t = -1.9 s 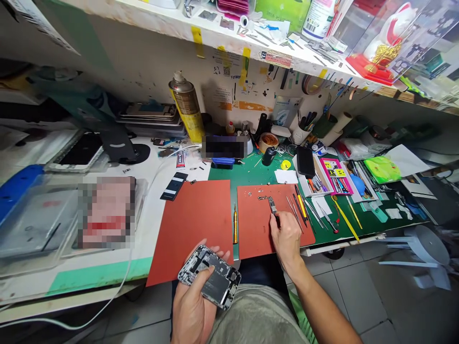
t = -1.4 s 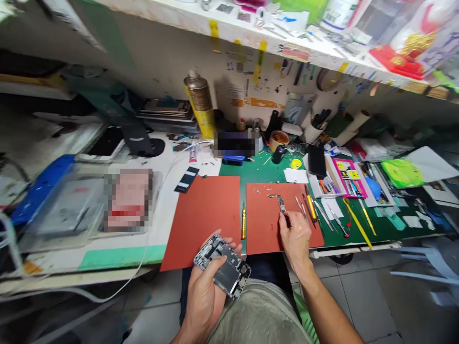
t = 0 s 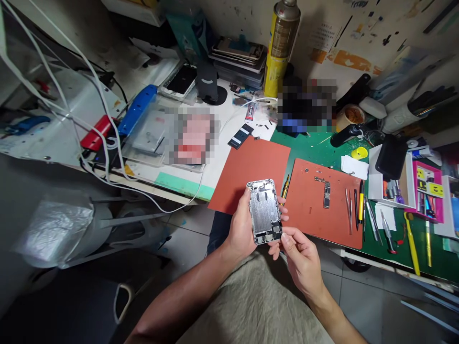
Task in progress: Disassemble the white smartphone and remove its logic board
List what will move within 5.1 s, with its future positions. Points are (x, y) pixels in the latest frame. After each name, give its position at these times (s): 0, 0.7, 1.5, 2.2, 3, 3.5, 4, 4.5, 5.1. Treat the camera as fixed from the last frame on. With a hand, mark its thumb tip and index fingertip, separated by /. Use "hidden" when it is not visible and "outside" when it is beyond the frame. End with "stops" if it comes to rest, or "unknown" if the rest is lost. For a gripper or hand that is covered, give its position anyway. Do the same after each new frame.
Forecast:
opened smartphone housing: (265, 211) (262, 211) (265, 215) (265, 218) (263, 221) (266, 216) (264, 207) (255, 194) (260, 192)
left hand: (249, 185)/(280, 200) (245, 183)/(279, 199) (250, 190)/(282, 204) (249, 192)/(284, 208) (245, 192)/(282, 211) (247, 199)/(265, 195) (269, 230)/(255, 198) (252, 208)/(247, 183) (253, 204)/(256, 180)
right hand: (284, 236)/(275, 235) (282, 236)/(272, 233) (285, 232)/(275, 235) (278, 240)/(272, 235) (276, 244)/(266, 235) (278, 244)/(270, 232) (267, 241)/(267, 226) (275, 225)/(269, 219) (386, 229)/(381, 228)

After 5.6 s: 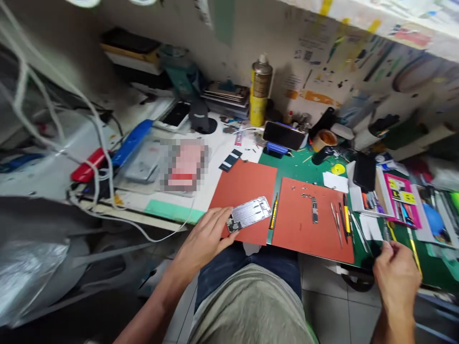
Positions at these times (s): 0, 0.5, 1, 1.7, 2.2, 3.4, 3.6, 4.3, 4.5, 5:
silver screwdriver with red cap: (388, 235) (259, 249) (239, 235) (226, 226) (226, 227) (223, 225) (222, 223) (220, 226) (222, 228) (227, 229)
left hand: (233, 230)/(235, 210) (231, 226)/(231, 215) stops
right hand: (383, 241)/(385, 239) (268, 249)/(273, 248) (258, 244)/(260, 237) (243, 230)/(240, 226) (242, 231)/(240, 226) (238, 230)/(233, 231) stops

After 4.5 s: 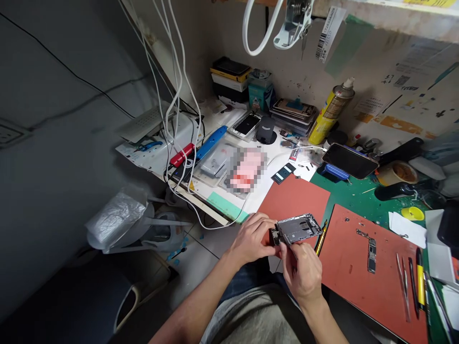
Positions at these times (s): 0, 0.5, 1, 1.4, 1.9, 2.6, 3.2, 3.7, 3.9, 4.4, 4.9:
silver screwdriver with red cap: (286, 243) (289, 245) (290, 245) (293, 246) (295, 246) (309, 250) (333, 256) (343, 267) (343, 268) (303, 251) (301, 247)
left hand: (279, 241)/(279, 228) (278, 241)/(279, 228) (280, 242)/(278, 229) (280, 242)/(278, 229) (280, 242)/(279, 229) (284, 253)/(283, 227) (291, 216)/(291, 220) (296, 191)/(297, 194) (289, 193)/(293, 193) (282, 248)/(284, 227) (280, 242)/(280, 232)
right hand: (286, 248)/(285, 248) (286, 247)/(286, 247) (287, 247)/(288, 247) (288, 246)/(289, 245) (290, 245)/(291, 244) (308, 245)/(312, 247) (332, 251)/(335, 256) (344, 264)/(348, 270) (342, 264)/(348, 271) (300, 250)/(304, 250) (298, 245)/(302, 246)

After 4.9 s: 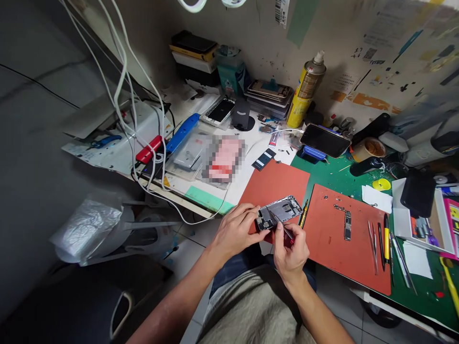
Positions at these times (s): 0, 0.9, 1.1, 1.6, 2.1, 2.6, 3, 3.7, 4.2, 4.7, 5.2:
silver screwdriver with red cap: (283, 228) (281, 229) (279, 227) (277, 223) (277, 223) (279, 223) (279, 224) (281, 226) (283, 225) (301, 226) (315, 231)
left hand: (263, 226)/(262, 217) (265, 225)/(261, 217) (264, 225)/(262, 216) (263, 224)/(262, 215) (264, 224)/(262, 216) (265, 225)/(262, 217) (265, 224)/(261, 217) (265, 225)/(261, 216) (268, 229)/(261, 217) (263, 217)/(271, 209) (275, 186)/(280, 188)
right hand: (280, 227)/(283, 227) (276, 227)/(276, 228) (275, 228)/(274, 229) (274, 226)/(274, 224) (274, 226)/(274, 226) (276, 225)/(276, 223) (276, 226)/(276, 224) (276, 225)/(277, 225) (279, 227)/(281, 225) (301, 222)/(306, 227) (314, 227)/(318, 232)

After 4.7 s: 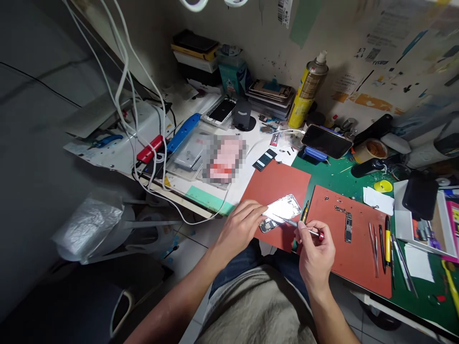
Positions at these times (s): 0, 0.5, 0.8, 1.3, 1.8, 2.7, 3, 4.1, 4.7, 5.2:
silver screwdriver with red cap: (301, 227) (316, 233) (317, 234) (331, 245) (369, 250) (367, 257) stops
metal tweezers: (374, 248) (374, 248) (374, 248) (374, 248) (374, 248) (393, 278) (349, 254) (279, 209) (281, 206) (290, 193)
left hand: (264, 218)/(272, 211) (276, 187)/(280, 189) (278, 179)/(279, 182) (269, 184)/(274, 183) (275, 231)/(275, 208) (265, 227)/(267, 206) (262, 225)/(264, 205) stops
right hand: (302, 224)/(307, 229) (314, 229)/(319, 234) (316, 230)/(321, 236) (325, 240)/(331, 244) (371, 263)/(365, 258) (403, 283)/(408, 280) (340, 256)/(345, 256) (280, 213)/(276, 209) (281, 210)/(279, 207) (281, 194)/(284, 196)

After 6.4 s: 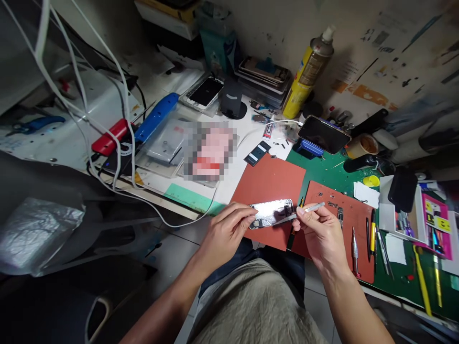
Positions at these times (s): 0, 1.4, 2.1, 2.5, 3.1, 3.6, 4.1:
metal tweezers: (301, 211) (392, 249) (369, 251) stops
yellow cleaning brush: (421, 279) (421, 279) (421, 279) (426, 268) outside outside outside
tiny metal phone part: hidden hidden (316, 252) (346, 258) outside outside outside
left hand: (250, 217)/(259, 214) (296, 238)/(302, 239) (328, 252)/(305, 242) (357, 265)/(336, 261) outside outside outside
right hand: (299, 210)/(300, 213) (395, 268)/(402, 267) (414, 274)/(401, 269) (435, 289)/(425, 286) outside outside outside

